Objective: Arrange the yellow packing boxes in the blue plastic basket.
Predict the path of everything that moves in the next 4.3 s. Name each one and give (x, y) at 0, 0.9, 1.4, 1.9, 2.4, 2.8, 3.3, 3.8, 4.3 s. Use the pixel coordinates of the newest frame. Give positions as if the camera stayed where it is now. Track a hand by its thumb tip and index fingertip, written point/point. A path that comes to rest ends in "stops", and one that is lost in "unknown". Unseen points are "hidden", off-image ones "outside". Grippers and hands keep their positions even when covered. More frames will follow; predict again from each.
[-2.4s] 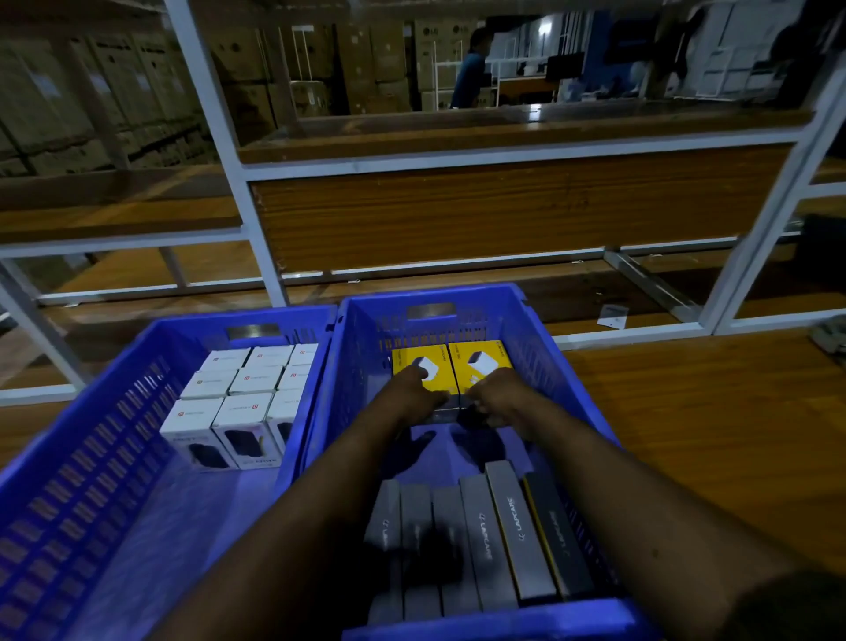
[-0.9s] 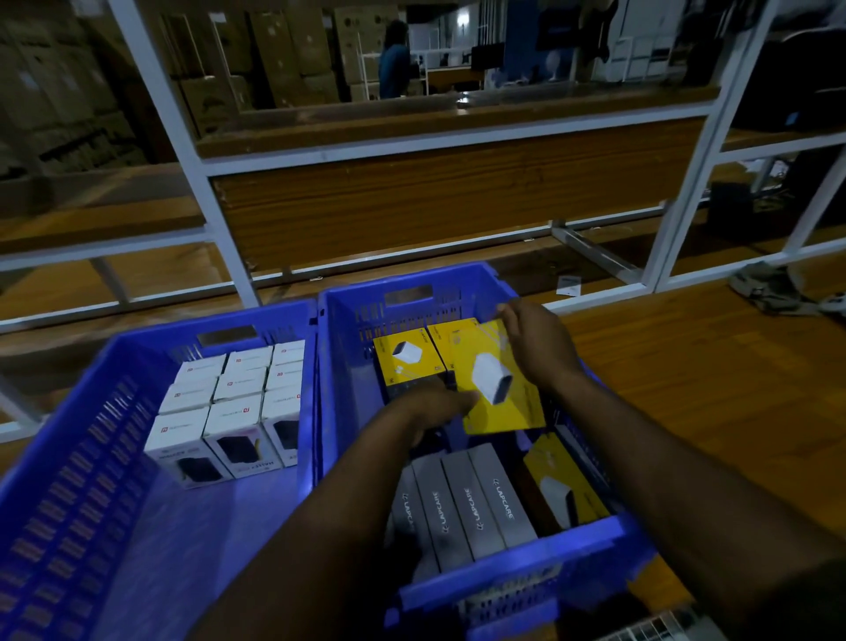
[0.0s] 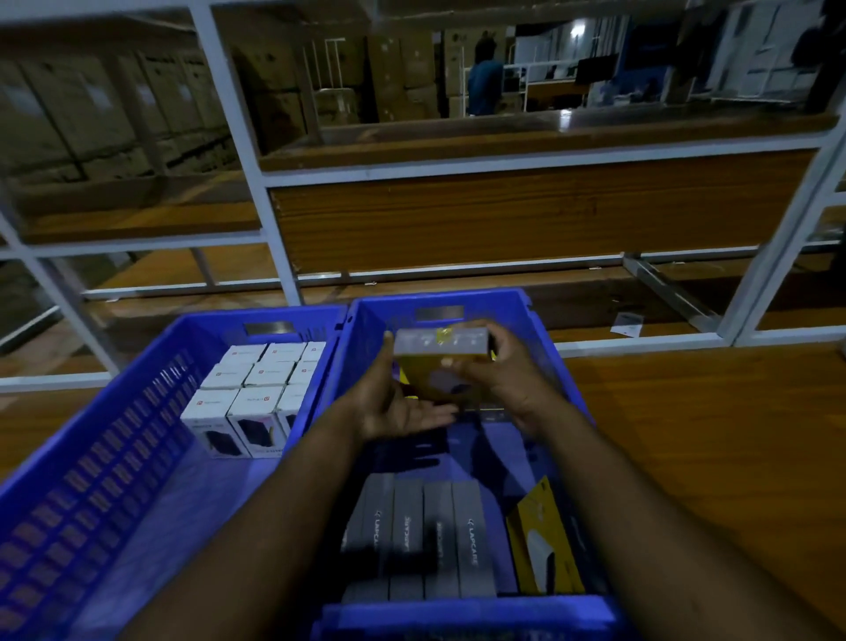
yellow charger box with grey sides: (443, 362) (429, 359) (445, 358) (452, 376) (458, 413) (459, 423) (448, 404) (460, 414) (472, 428)
left hand: (401, 334)/(445, 379) (423, 363)/(446, 368) (421, 343)/(457, 368) (439, 365)/(446, 371) (460, 422)/(455, 425) (460, 432)/(452, 429) (445, 373)/(443, 377) (461, 400)/(456, 404) (477, 432)/(478, 440)
right hand: (445, 361)/(453, 331) (468, 339)/(467, 333) (475, 342)/(468, 334) (468, 404)/(468, 397) (489, 431)/(481, 425) (494, 439)/(482, 436) (493, 376)/(491, 385) (486, 418)/(494, 426) (487, 467)/(504, 468)

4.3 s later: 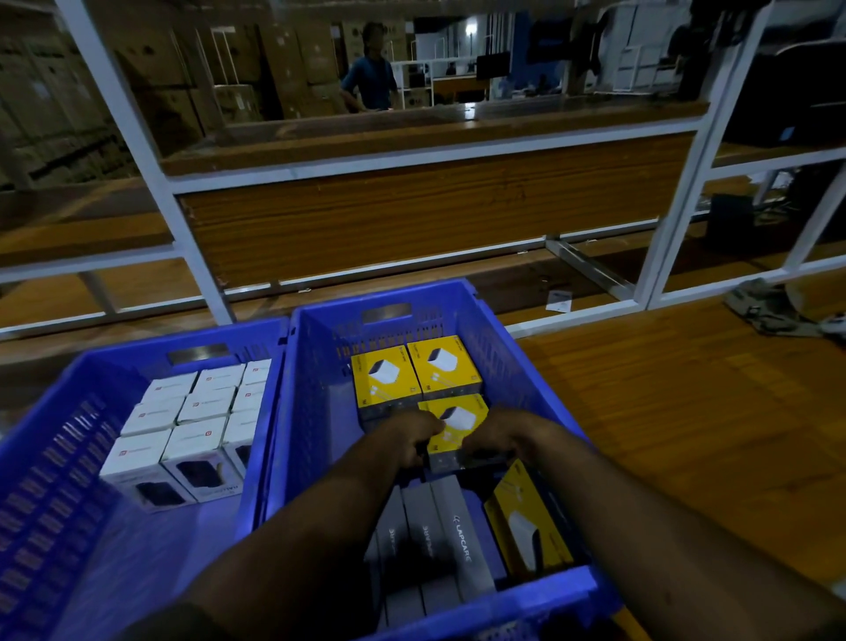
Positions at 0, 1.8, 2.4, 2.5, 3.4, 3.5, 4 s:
yellow charger box with grey sides: (453, 426) (463, 454) stops
yellow charger box with grey sides: (527, 522) (500, 506) (447, 376) (440, 375) (389, 369) (384, 361) (383, 350)
left hand: (444, 427)/(446, 434) (445, 427)/(440, 447) (424, 399)/(425, 400) (417, 393)/(422, 394) (360, 353)/(383, 362) (361, 359)/(377, 358) (366, 338)/(387, 343)
right hand: (461, 460)/(477, 458) (469, 434)/(479, 433) (464, 315)/(459, 318) (464, 316)/(457, 322) (415, 385)/(391, 340) (410, 378)/(395, 327) (381, 375)/(391, 330)

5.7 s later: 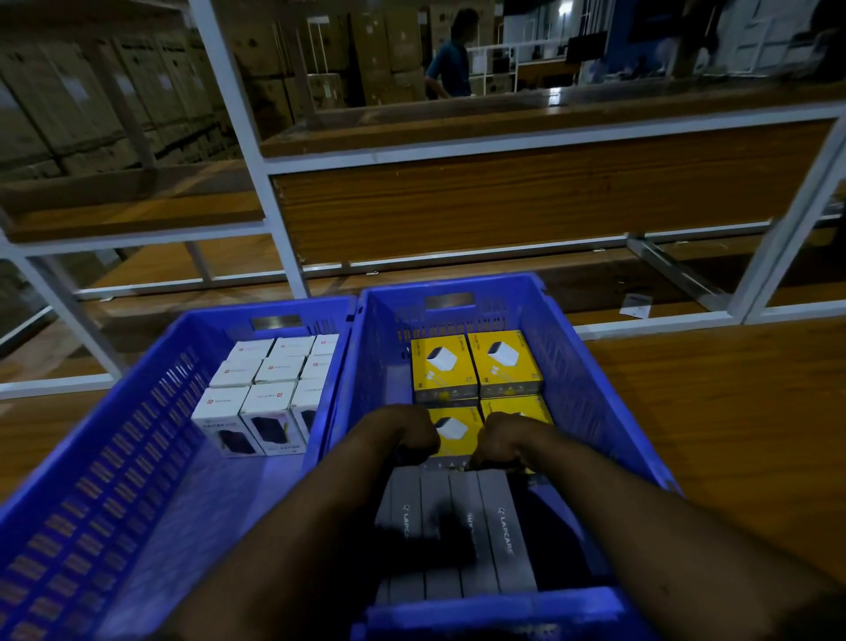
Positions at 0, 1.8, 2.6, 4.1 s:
yellow charger box with grey sides: (505, 530) (511, 529) (512, 423) (473, 348)
left hand: (420, 447)/(413, 450) (472, 462)/(467, 470) (495, 424)/(476, 445) (427, 336)/(422, 331)
right hand: (465, 463)/(484, 464) (494, 503)/(484, 495) (515, 349)/(509, 348) (494, 363)/(491, 347)

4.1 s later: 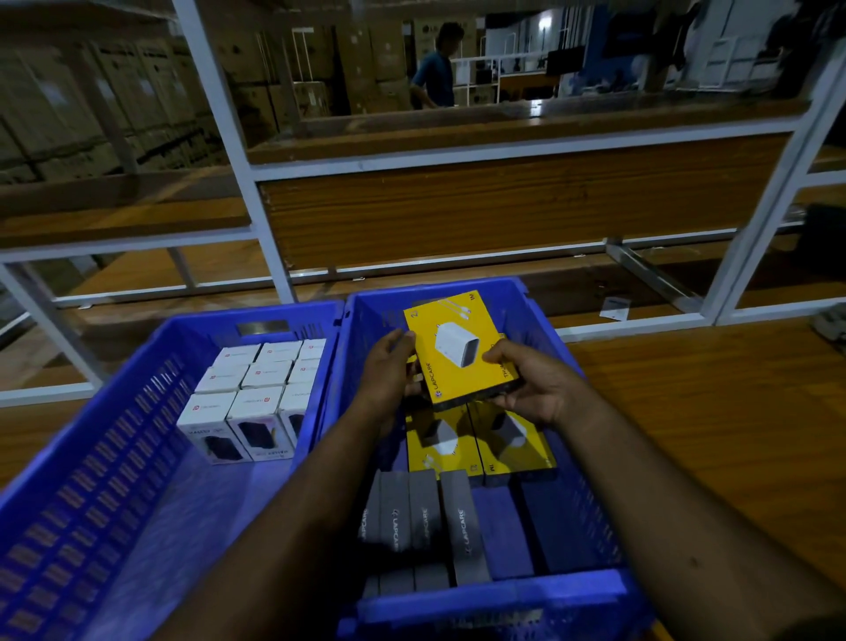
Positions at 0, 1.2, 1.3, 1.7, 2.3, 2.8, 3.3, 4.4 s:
yellow charger box with grey sides: (459, 349) (472, 385) (456, 362) (480, 351) (483, 344) (487, 339) (498, 332) (498, 332)
yellow charger box with grey sides: (464, 527) (464, 527) (464, 527) (464, 527) (464, 527) (464, 527) (464, 527) (472, 414)
left hand: (413, 339)/(409, 334) (435, 373)/(428, 391) (435, 374)/(431, 386) (465, 381)/(471, 389) (492, 398)/(481, 381) (498, 390)/(477, 370) (452, 368)/(442, 363) (464, 381)/(448, 400)
right hand: (478, 363)/(476, 348) (479, 340)/(506, 357) (473, 339)/(496, 366) (483, 371)/(481, 387) (505, 367)/(502, 370) (497, 360)/(494, 365) (456, 402)/(461, 413) (494, 364)/(488, 366)

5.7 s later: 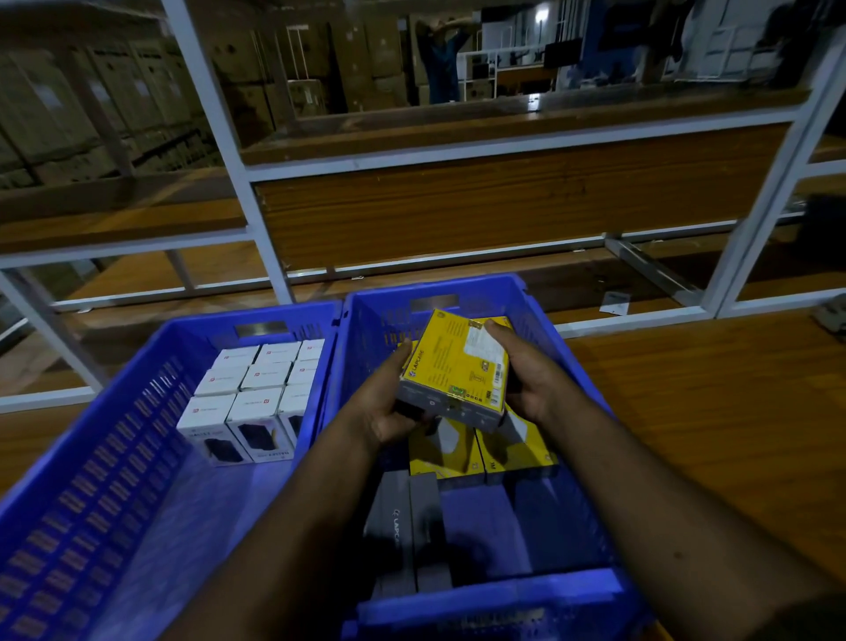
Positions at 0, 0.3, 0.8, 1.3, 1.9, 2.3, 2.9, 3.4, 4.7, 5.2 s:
yellow charger box with grey sides: (457, 367) (460, 371) (445, 358) (420, 351) (445, 362) (424, 350) (422, 360) (429, 347) (428, 356) (428, 356)
left hand: (419, 341)/(445, 364) (436, 345)/(452, 363) (396, 342)/(424, 363) (404, 365)/(411, 351) (408, 336)/(398, 345) (417, 355)/(420, 351) (409, 377)/(409, 383) (419, 380)/(415, 378) (427, 367)/(422, 380) (439, 377)/(438, 389)
right hand: (481, 326)/(464, 336) (485, 327)/(474, 337) (450, 361)/(462, 334) (444, 375)/(453, 345) (474, 337)/(480, 327) (464, 338)/(463, 350) (430, 372)/(439, 373) (448, 381)/(459, 384) (392, 485)/(414, 488) (426, 506)/(434, 503)

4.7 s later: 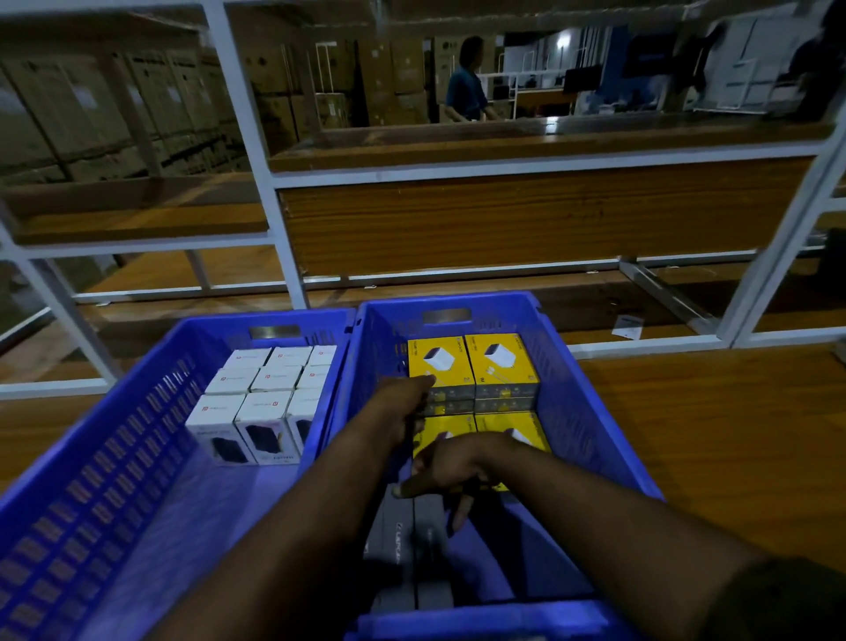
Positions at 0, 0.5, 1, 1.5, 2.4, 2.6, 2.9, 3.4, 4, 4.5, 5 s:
yellow charger box with grey sides: (431, 550) (437, 547) (439, 550) (484, 435) (447, 366) (457, 382) (459, 368) (449, 362) (472, 327) (465, 356) (503, 429)
left hand: (437, 379)/(431, 392) (449, 390)/(447, 402) (463, 428)/(445, 450) (458, 374)/(455, 398) (420, 350)/(421, 356) (424, 349)/(426, 355) (409, 329)/(428, 341) (430, 363)/(429, 351) (454, 373)/(438, 309) (436, 347)/(443, 367) (490, 441)/(485, 445)
right hand: (396, 496)/(418, 501) (430, 520)/(437, 518) (426, 519)/(429, 511) (480, 381)/(474, 390) (479, 378)/(477, 367) (481, 348)/(478, 349) (492, 346)/(489, 350) (471, 373)/(469, 357) (500, 352)/(511, 325) (482, 353)/(496, 350) (515, 414)/(527, 409)

